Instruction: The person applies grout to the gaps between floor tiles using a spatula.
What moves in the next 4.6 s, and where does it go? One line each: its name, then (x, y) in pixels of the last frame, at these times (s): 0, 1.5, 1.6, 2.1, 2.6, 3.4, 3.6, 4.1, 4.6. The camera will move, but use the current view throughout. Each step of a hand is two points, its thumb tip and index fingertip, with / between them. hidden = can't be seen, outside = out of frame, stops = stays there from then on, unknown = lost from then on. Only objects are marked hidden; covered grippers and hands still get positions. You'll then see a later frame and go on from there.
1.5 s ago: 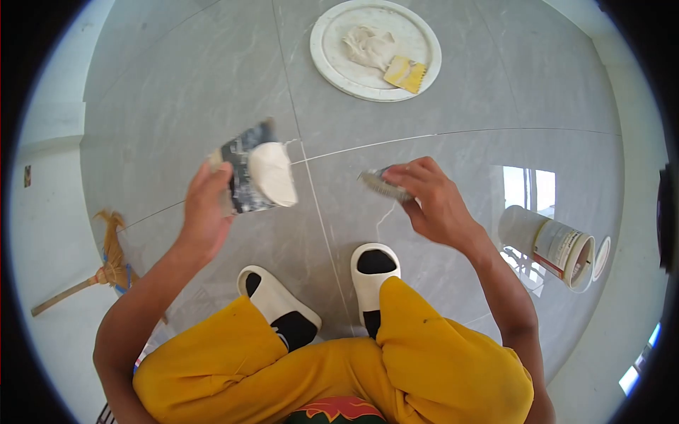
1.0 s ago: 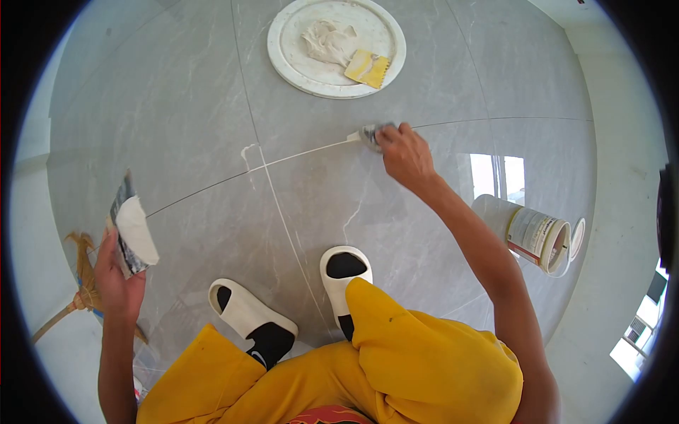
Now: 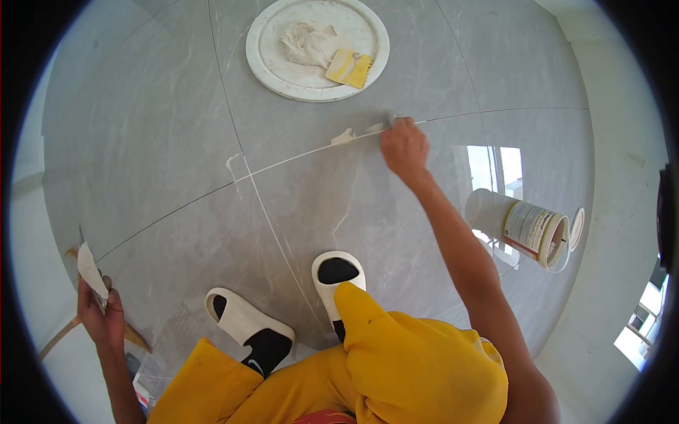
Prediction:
wide dark metal scraper loaded with grout: (91, 271) (82, 279) (86, 270) (177, 225) (185, 180) (67, 208) (74, 200) (56, 203) (41, 207)
small dark grout spatula: (390, 123) (447, 112) (407, 120) (279, 174) (345, 226) (469, 125) (453, 120) (474, 114) (490, 113)
left hand: (84, 278)/(88, 262) (78, 284)/(83, 271) (81, 276)/(87, 264) (148, 218)/(160, 201) (156, 172)/(176, 156) (65, 216)/(78, 209) (70, 203)/(81, 190) (68, 210)/(77, 179) (61, 213)/(69, 187)
right hand: (391, 132)/(395, 133) (447, 122)/(450, 124) (407, 132)/(409, 132) (293, 190)/(279, 170) (368, 237)/(346, 223) (475, 137)/(472, 125) (462, 133)/(458, 121) (486, 125)/(481, 117) (499, 126)/(494, 120)

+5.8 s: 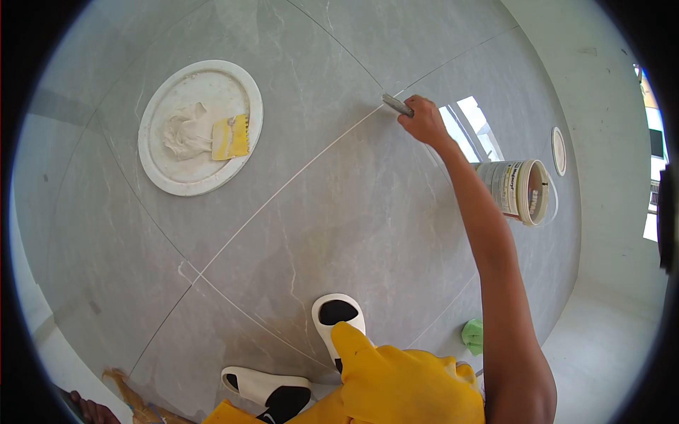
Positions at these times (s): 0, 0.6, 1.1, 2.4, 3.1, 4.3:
small dark grout spatula: (397, 105) (394, 90) (244, 233) (504, 186) (493, 282) (411, 149)
white plastic paint bucket: (517, 191) (517, 191) (517, 191) (522, 167) (518, 157) (518, 157)
right hand: (402, 114)/(405, 109) (401, 97)/(403, 94) (262, 236)/(270, 230) (508, 193)/(505, 183) (497, 286)/(492, 277) (414, 165)/(416, 166)

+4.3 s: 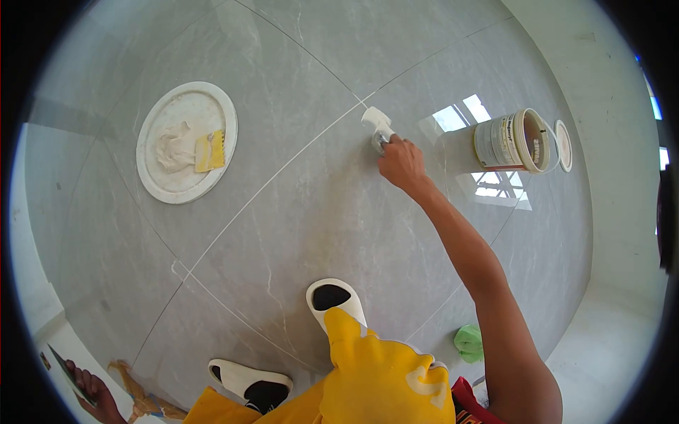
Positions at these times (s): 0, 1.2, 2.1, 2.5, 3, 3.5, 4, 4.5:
wide dark metal scraper loaded with grout: (68, 372) hidden (107, 163) (106, 163) (115, 151) (123, 146) (143, 129) (151, 122)
small dark grout spatula: (382, 141) (442, 132) (404, 142) (407, 174) (401, 128) (449, 203) (442, 201) (465, 225)
right hand: (387, 157)/(389, 158) (449, 142)/(448, 142) (406, 158)/(408, 154) (417, 184)/(418, 181) (415, 135)/(405, 128) (463, 211)/(456, 202) (447, 217)/(447, 215) (471, 241)/(471, 237)

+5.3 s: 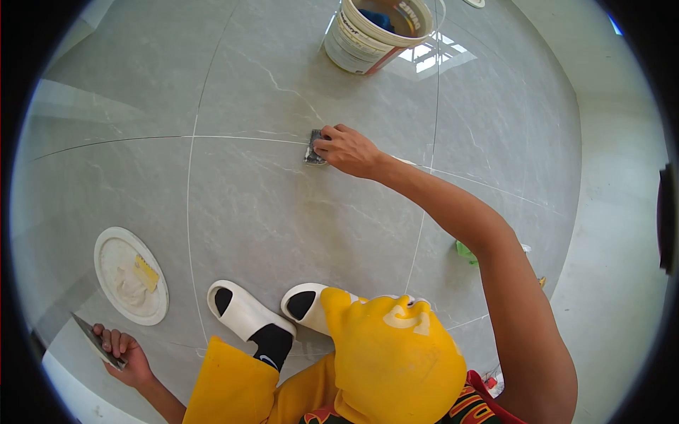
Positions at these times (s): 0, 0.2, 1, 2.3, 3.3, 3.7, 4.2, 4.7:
wide dark metal scraper loaded with grout: (95, 340) (98, 339) (96, 334) (97, 333) (96, 315) (120, 282) (110, 204) (77, 326)
small dark grout spatula: (316, 147) (384, 150) (433, 167) (426, 180) (332, 150) (196, 129) (96, 217) (171, 100)
left hand: (100, 342)/(96, 329) (101, 342)/(99, 329) (102, 338)/(98, 324) (98, 337)/(95, 323) (98, 320)/(95, 306) (105, 287)/(106, 268) (98, 207)/(104, 197) (72, 324)/(73, 311)
right hand: (332, 154)/(331, 153) (395, 158)/(389, 157) (445, 182)/(443, 178) (438, 190)/(434, 182) (333, 160)/(342, 159) (212, 154)/(214, 137) (104, 199)/(88, 220) (185, 92)/(172, 94)

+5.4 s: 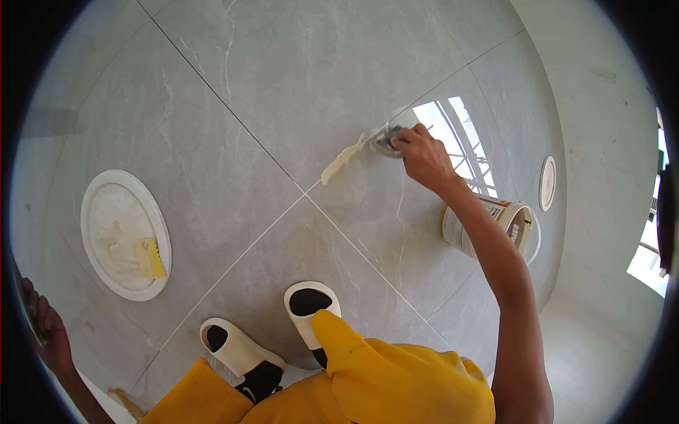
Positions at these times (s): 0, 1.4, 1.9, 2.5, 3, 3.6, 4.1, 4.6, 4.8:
small dark grout spatula: (388, 141) (396, 125) (415, 106) (440, 89) (310, 199) (303, 173) (266, 136) (241, 128) (294, 198)
right hand: (408, 151)/(396, 141) (413, 138)/(405, 132) (437, 114)/(427, 106) (446, 97)/(446, 89) (320, 207)/(325, 199) (319, 170)/(303, 171) (282, 135)/(269, 133) (265, 128)/(245, 118) (317, 201)/(294, 187)

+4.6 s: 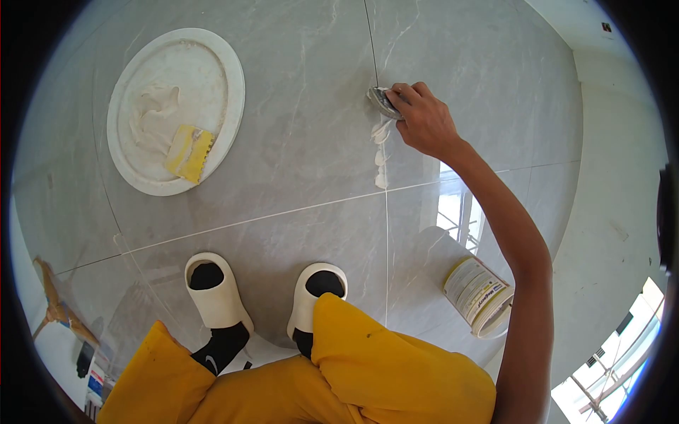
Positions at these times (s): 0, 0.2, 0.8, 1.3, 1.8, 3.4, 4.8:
small dark grout spatula: (384, 102) (384, 190) (364, 64) (384, 114) (376, 145) (371, 148) hidden
right hand: (404, 118)/(395, 98) (401, 205)/(392, 182) (356, 81)/(365, 78) (396, 132)/(392, 124) (402, 155)/(388, 143) (399, 159)/(384, 145) unknown

